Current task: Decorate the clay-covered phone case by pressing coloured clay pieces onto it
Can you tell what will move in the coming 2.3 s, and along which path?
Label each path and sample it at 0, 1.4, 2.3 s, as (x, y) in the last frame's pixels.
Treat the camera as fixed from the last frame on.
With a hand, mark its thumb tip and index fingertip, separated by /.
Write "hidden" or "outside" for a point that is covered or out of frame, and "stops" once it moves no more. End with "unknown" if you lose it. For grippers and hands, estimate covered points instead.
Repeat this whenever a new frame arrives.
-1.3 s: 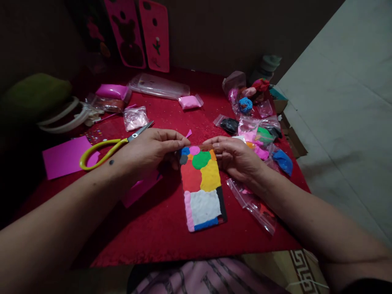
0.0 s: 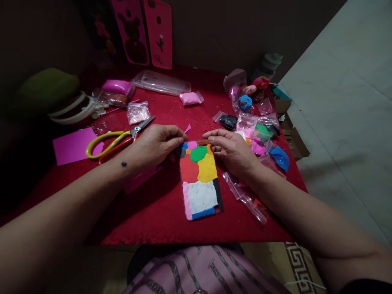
clay-covered phone case: (200, 178) (200, 163) (225, 159)
left hand: (186, 140)/(189, 146) (178, 124)/(182, 124) (168, 152)/(169, 156)
right hand: (207, 140)/(206, 137) (219, 137)/(207, 144) (243, 137)/(222, 134)

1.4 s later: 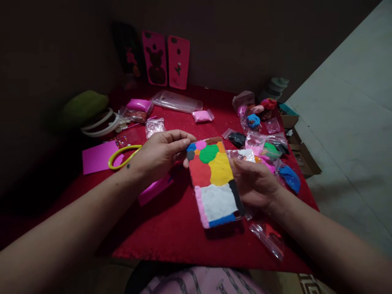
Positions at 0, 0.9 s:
clay-covered phone case: (214, 181) (236, 177)
left hand: (194, 143)/(197, 143) (181, 166)/(181, 170)
right hand: (232, 159)/(220, 165) (254, 158)/(233, 153)

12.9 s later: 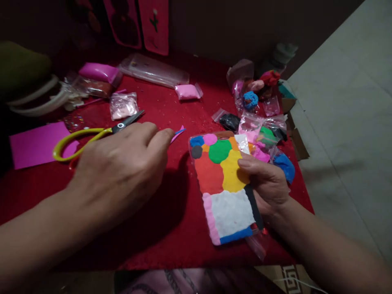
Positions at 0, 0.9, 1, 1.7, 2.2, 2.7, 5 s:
clay-covered phone case: (225, 188) (224, 191) (218, 188) (216, 189) (213, 187) (211, 188) (193, 187)
right hand: (235, 165)/(224, 154) (234, 173)/(227, 160) (229, 179)/(222, 161) (213, 194)/(200, 172) (220, 187)/(209, 161) (224, 182)/(213, 152) (287, 288)/(268, 263)

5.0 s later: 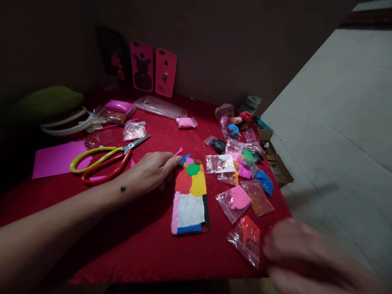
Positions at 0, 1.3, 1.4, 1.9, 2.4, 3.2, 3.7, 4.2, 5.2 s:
clay-covered phone case: (190, 195) (189, 194) (188, 194) (191, 195) (192, 192) (200, 192) (205, 176) (207, 175) (204, 178)
left hand: (185, 158)/(175, 176) (183, 159)/(176, 164) (184, 159)/(177, 165) (182, 159)/(177, 164) (180, 155)/(173, 159) (181, 149)/(176, 158) (188, 170)/(187, 171) (189, 184)/(188, 183) (185, 158)/(189, 165)
right hand: (268, 273)/(250, 245) (311, 149)/(320, 123) (312, 148)/(326, 126) (267, 145)/(274, 138) (265, 148)/(272, 139) (215, 177)/(205, 167) (222, 166)/(216, 158) (223, 166)/(221, 164) (219, 170)/(216, 164)

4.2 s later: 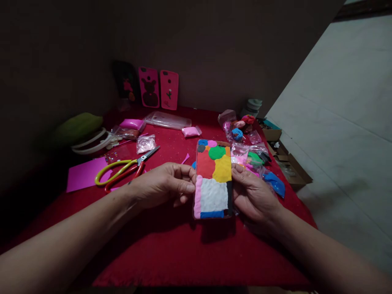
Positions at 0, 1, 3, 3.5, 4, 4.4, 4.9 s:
clay-covered phone case: (214, 179) (211, 182) (192, 206) stops
bag of blue clay: (274, 184) (274, 184) (270, 178) (281, 173) (298, 166) (267, 181) (237, 197)
left hand: (197, 188)/(196, 188) (192, 165)/(196, 170) (180, 166)/(181, 172) (178, 163)/(177, 165) unknown
right hand: (228, 169)/(226, 167) (225, 173)/(222, 167) (267, 184)/(264, 168) unknown

